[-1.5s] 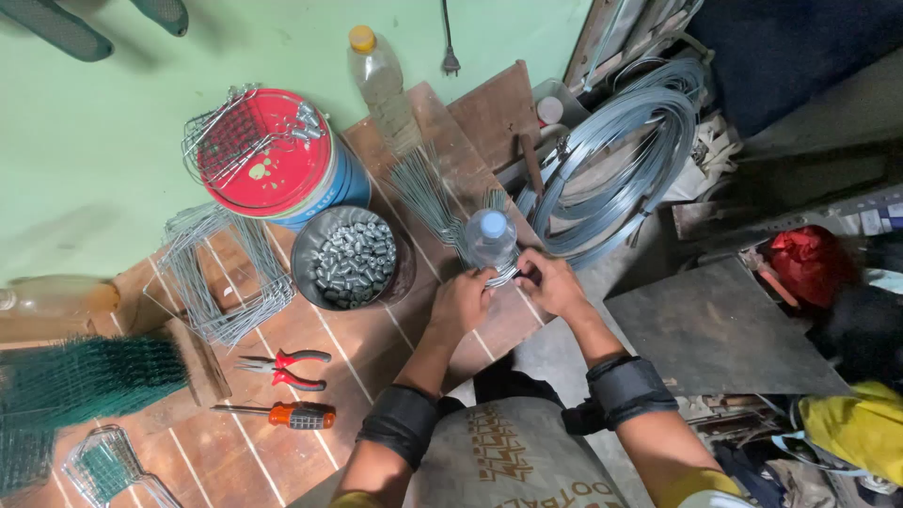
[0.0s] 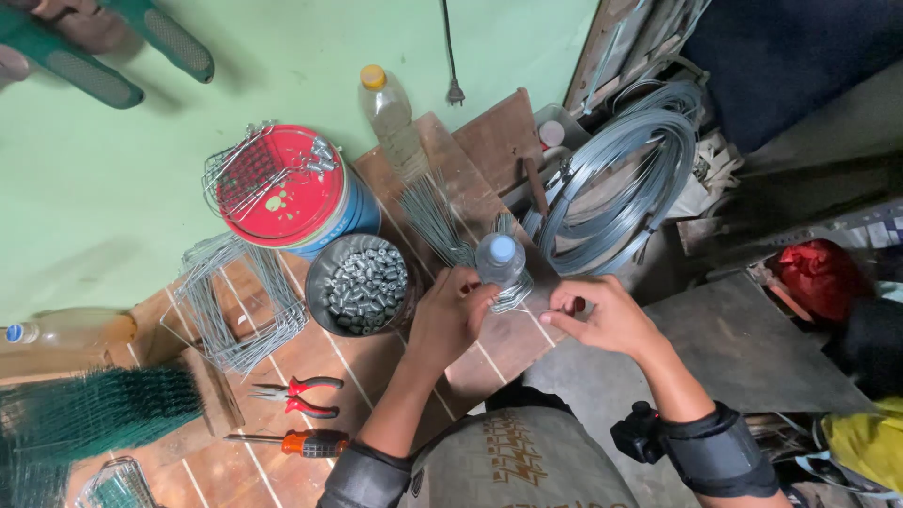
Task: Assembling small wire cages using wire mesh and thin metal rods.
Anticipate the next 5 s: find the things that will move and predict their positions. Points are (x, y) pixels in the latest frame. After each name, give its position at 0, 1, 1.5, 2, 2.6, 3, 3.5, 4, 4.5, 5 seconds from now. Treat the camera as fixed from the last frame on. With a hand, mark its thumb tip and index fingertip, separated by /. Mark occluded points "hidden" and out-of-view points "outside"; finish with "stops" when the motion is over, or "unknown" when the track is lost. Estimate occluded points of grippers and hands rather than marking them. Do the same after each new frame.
bent thin metal rod: hidden (480, 227) (381, 262) (211, 359) (152, 393) (155, 395) (160, 395) (125, 391) (144, 393) (147, 404)
left hand: (489, 304)/(495, 290) (452, 241)/(444, 238) (359, 273)/(360, 278) (196, 364)/(214, 364) (115, 438)/(141, 427) (124, 443)/(161, 432) (87, 456)/(155, 426) (39, 443)/(121, 408) (83, 442)/(138, 420) (90, 458)/(121, 442)
right hand: (544, 320)/(555, 313) (506, 275)/(497, 256) (417, 296)/(408, 286) (266, 384)/(253, 373) (214, 409)/(205, 393) (216, 410)/(200, 390) (243, 414)/(227, 390) (214, 401)/(196, 382) (220, 406)/(206, 394) (235, 411)/(222, 401)

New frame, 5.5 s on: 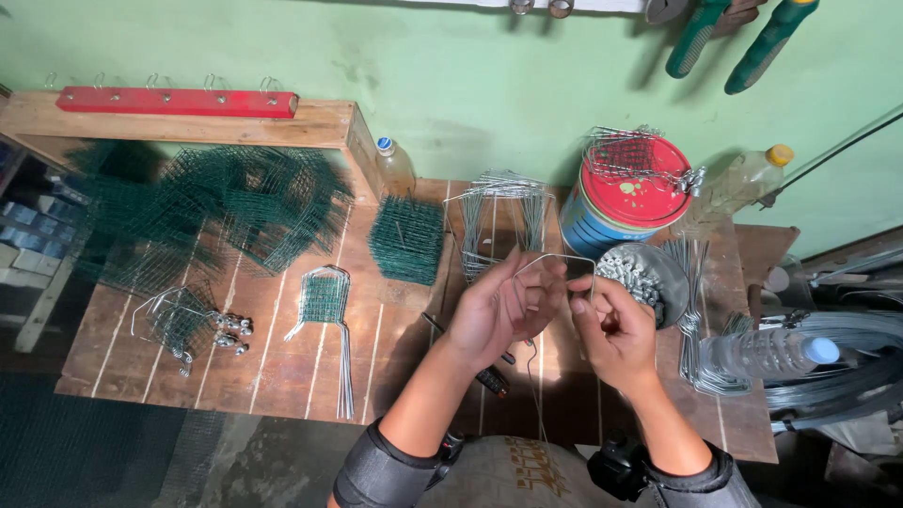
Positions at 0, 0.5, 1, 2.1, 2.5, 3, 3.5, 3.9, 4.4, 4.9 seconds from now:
bent thin metal rod: (550, 255) (552, 249) (550, 253) (536, 279) (543, 289) (543, 290) (548, 280) (542, 279) (538, 280) (518, 277)
left hand: (512, 248)/(558, 271) (503, 262)/(538, 285) (507, 272)/(544, 280) (505, 277)/(530, 299) (517, 278)/(546, 302) (515, 276)/(546, 305) (509, 280)/(547, 303) (502, 290)/(537, 294) (499, 288)/(533, 290) (480, 290)/(513, 285)
right hand: (577, 303)/(576, 286) (580, 300)/(578, 279) (585, 293)/(580, 272) (565, 297)/(552, 295) (577, 281)/(585, 302) (580, 283)/(593, 313) (593, 275)/(593, 308) (589, 290)/(586, 312) (578, 294)/(578, 323) (567, 292)/(565, 326)

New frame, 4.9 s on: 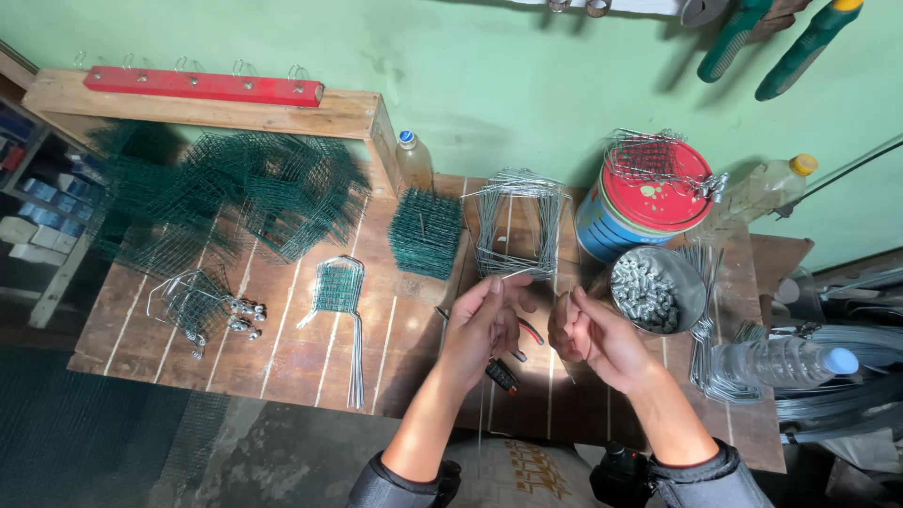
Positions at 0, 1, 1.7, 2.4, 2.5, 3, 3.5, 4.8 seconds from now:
bent thin metal rod: (533, 271) (472, 253) (457, 243) (470, 254) (476, 255) (493, 264) (513, 275) (516, 277)
left hand: (495, 282)/(527, 279) (452, 303)/(467, 286) (429, 298)/(425, 252) (446, 285)/(464, 245) (454, 285)/(473, 248) (474, 295)/(489, 257) (491, 307)/(509, 273) (476, 301)/(501, 268)
right hand: (581, 289)/(578, 322) (535, 275)/(529, 312) (473, 250)/(485, 245) (489, 254)/(509, 274) (493, 256)/(510, 271) (510, 269)/(532, 296) (527, 281)/(549, 309) (551, 291)/(552, 323)

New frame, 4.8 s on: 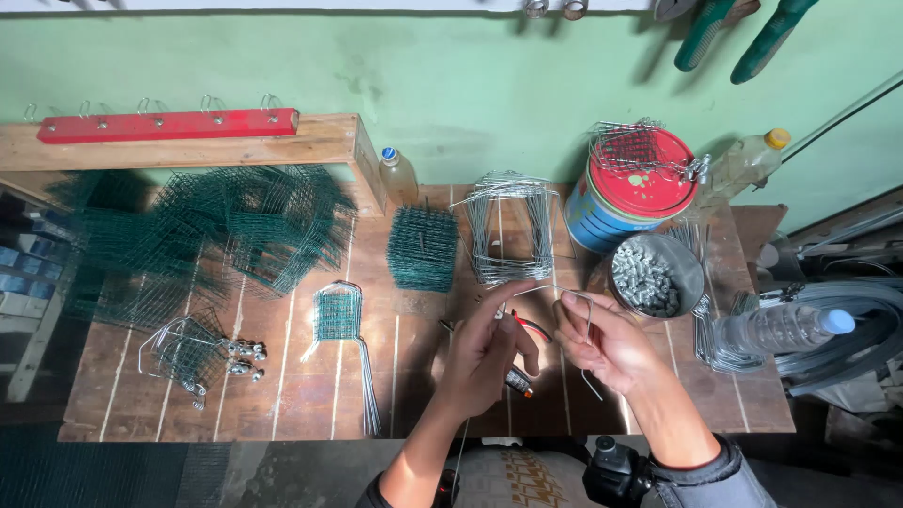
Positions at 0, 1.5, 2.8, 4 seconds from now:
bent thin metal rod: (543, 286) (501, 256) (473, 254) (376, 227)
left hand: (513, 318)/(531, 281) (466, 290)/(478, 256) (448, 307)/(462, 312) (336, 312)/(343, 301)
right hand: (576, 296)/(582, 328) (565, 296)/(536, 327) (503, 332)/(503, 325) (442, 284)/(442, 284)

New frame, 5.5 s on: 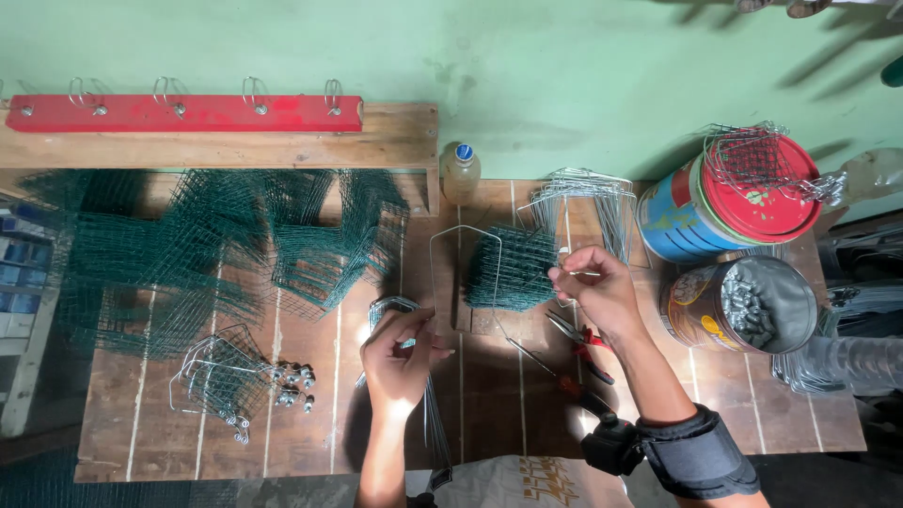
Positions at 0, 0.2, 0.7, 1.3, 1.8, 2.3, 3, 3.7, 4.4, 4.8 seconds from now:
bent thin metal rod: (460, 227) (460, 224) (468, 201) (450, 185) (427, 190) (336, 223) (458, 206) (472, 197) (406, 177) (346, 212)
green wire mesh square: hidden hidden hidden hidden hidden hidden hidden hidden (445, 214) (417, 230)
small bunch of green wire mesh squares: hidden hidden (516, 257) (521, 256) (520, 248) (580, 212) (569, 221) (579, 216) (587, 212) (535, 236)
left hand: (426, 327)/(433, 312) (430, 324)/(432, 307) (431, 301)/(434, 292) (426, 293)/(426, 279) (419, 285)/(420, 274) (393, 278)/(401, 262) (496, 277)/(489, 239) (495, 265)/(481, 225) (458, 235)/(455, 215) (402, 251)/(394, 229)
right hand: (555, 274)/(568, 268) (545, 279)/(561, 272) (551, 266)/(566, 269) (563, 255)/(581, 250) (568, 254)/(581, 244) (606, 233)/(630, 239) (596, 243)/(622, 249) (604, 242)/(632, 252) (618, 239)/(648, 253) (573, 253)/(603, 261)

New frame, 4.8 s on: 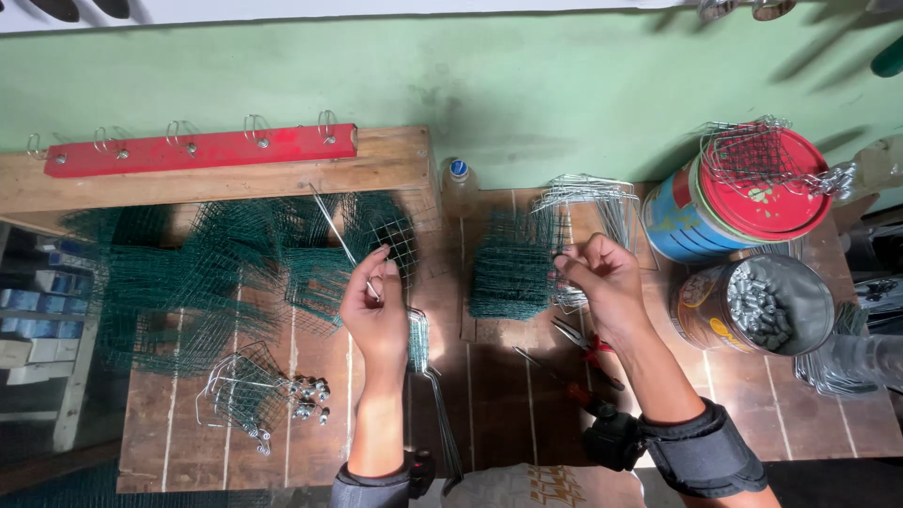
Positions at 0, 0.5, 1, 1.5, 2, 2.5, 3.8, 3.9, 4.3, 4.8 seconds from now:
bent thin metal rod: (340, 237) (337, 242) (335, 245) (335, 248) (337, 251) (338, 253) (491, 247) (521, 248) (608, 254) (597, 270)
green wire mesh square: (409, 250) (409, 258) (409, 264) (408, 265) (408, 266) (409, 266) (552, 344) (581, 354) (678, 385) (847, 327)
small bunch of green wire mesh squares: (525, 248) (517, 252) (515, 253) (514, 254) (509, 258) (507, 264) hidden hidden hidden hidden
left hand: (396, 270)/(387, 250) (393, 280)/(384, 259) (391, 284)/(383, 265) (390, 288)/(383, 267) (391, 291)/(383, 272) (391, 291)/(384, 272) (524, 343)/(518, 320) (549, 351)/(545, 328) (629, 365)/(629, 349) (602, 370)/(587, 324)
right hand: (563, 263)/(592, 270) (555, 265)/(585, 271) (556, 268)/(582, 270) (555, 267)/(575, 270) (551, 270)/(572, 277) (547, 271)/(567, 279) (602, 349)/(599, 338) (633, 344)/(625, 338) (712, 328)/(702, 335) (859, 292)/(840, 290)

